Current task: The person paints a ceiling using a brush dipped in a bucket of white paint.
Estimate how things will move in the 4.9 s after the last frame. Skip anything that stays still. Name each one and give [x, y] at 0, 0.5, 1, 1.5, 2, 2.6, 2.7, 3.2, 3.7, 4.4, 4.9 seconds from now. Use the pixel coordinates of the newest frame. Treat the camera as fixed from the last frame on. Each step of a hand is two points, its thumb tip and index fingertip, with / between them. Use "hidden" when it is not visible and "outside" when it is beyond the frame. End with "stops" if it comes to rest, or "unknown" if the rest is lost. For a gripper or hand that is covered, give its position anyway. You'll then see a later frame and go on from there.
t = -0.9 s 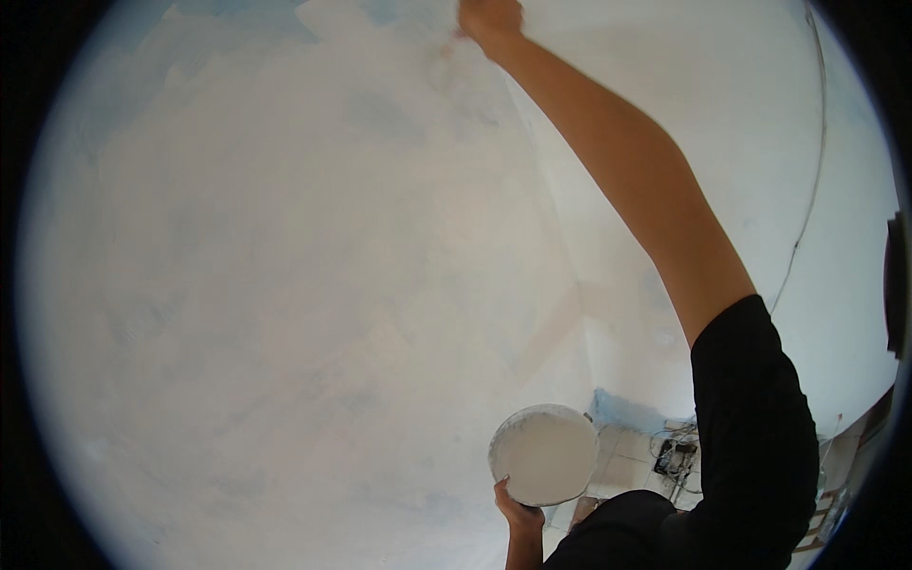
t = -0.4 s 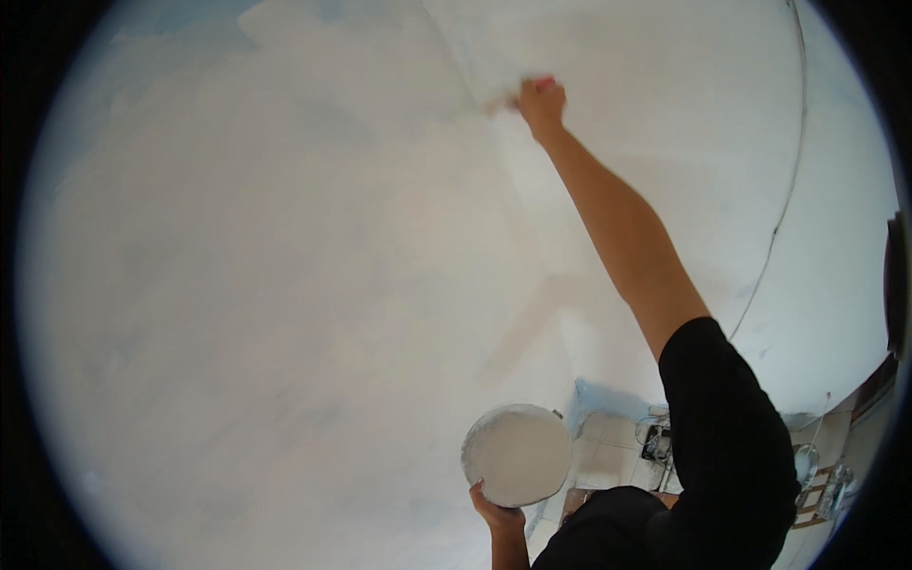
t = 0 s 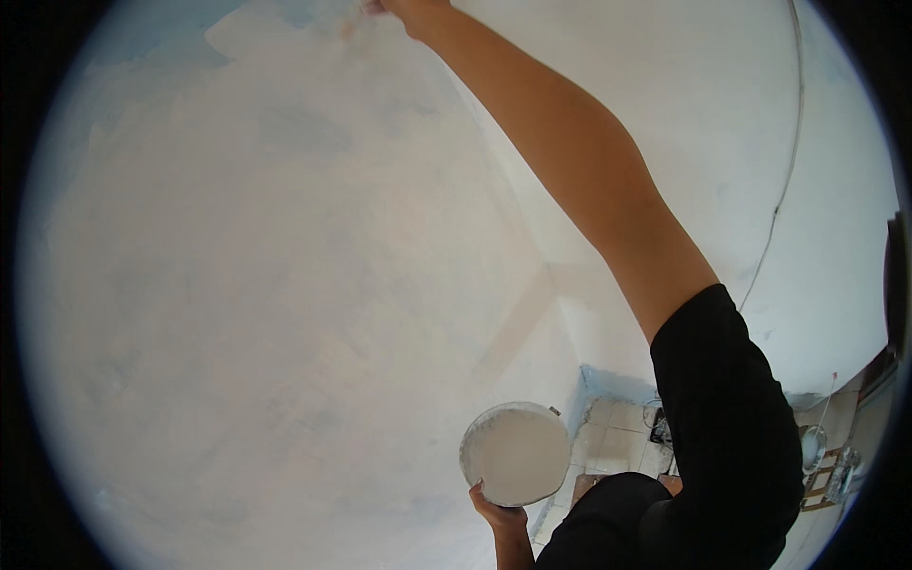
paintbrush with red-tipped handle: [356, 21] [522, 158] [303, 30] [568, 279] [548, 414] [532, 388] [545, 379] [559, 372] [573, 385] [409, 142] [442, 160]
round bucket of white paint: [514, 453] [516, 449] [515, 449] [518, 442] [520, 429] [506, 421] [508, 420] [500, 435] [507, 441] [503, 451] [510, 443]
left hand: [479, 483]/[488, 460] [478, 476]/[490, 455] [479, 478]/[491, 455] [479, 465]/[492, 448] [473, 456]/[484, 439] [459, 450]/[474, 429] [464, 451]/[475, 433] [461, 466]/[473, 443] [463, 465]/[480, 446] [458, 474]/[474, 452] [467, 467]/[483, 447]
right hand: outside [544, 136]/[549, 143] outside [592, 253]/[591, 264] [561, 382]/[570, 393] [541, 359]/[547, 368] [555, 345]/[560, 353] [577, 336]/[585, 343] [608, 347]/[599, 359] [442, 115]/[441, 125] outside

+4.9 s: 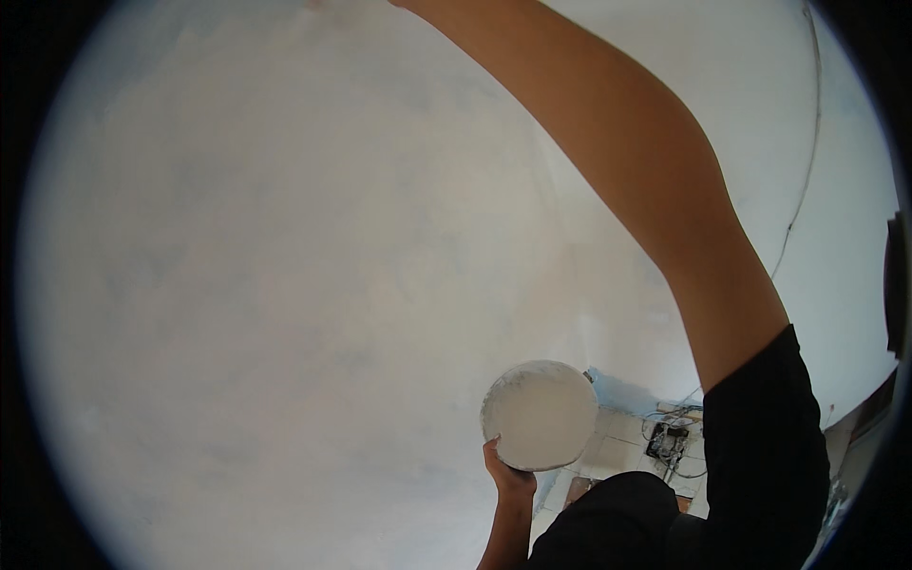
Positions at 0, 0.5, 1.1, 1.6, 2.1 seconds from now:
paintbrush with red-tipped handle: [503, 136] [525, 156] [471, 44] [457, 42] [561, 188]
right hand: outside [547, 134]/[541, 143] [511, 36]/[500, 42] [480, 14]/[481, 27] [583, 177]/[578, 186]

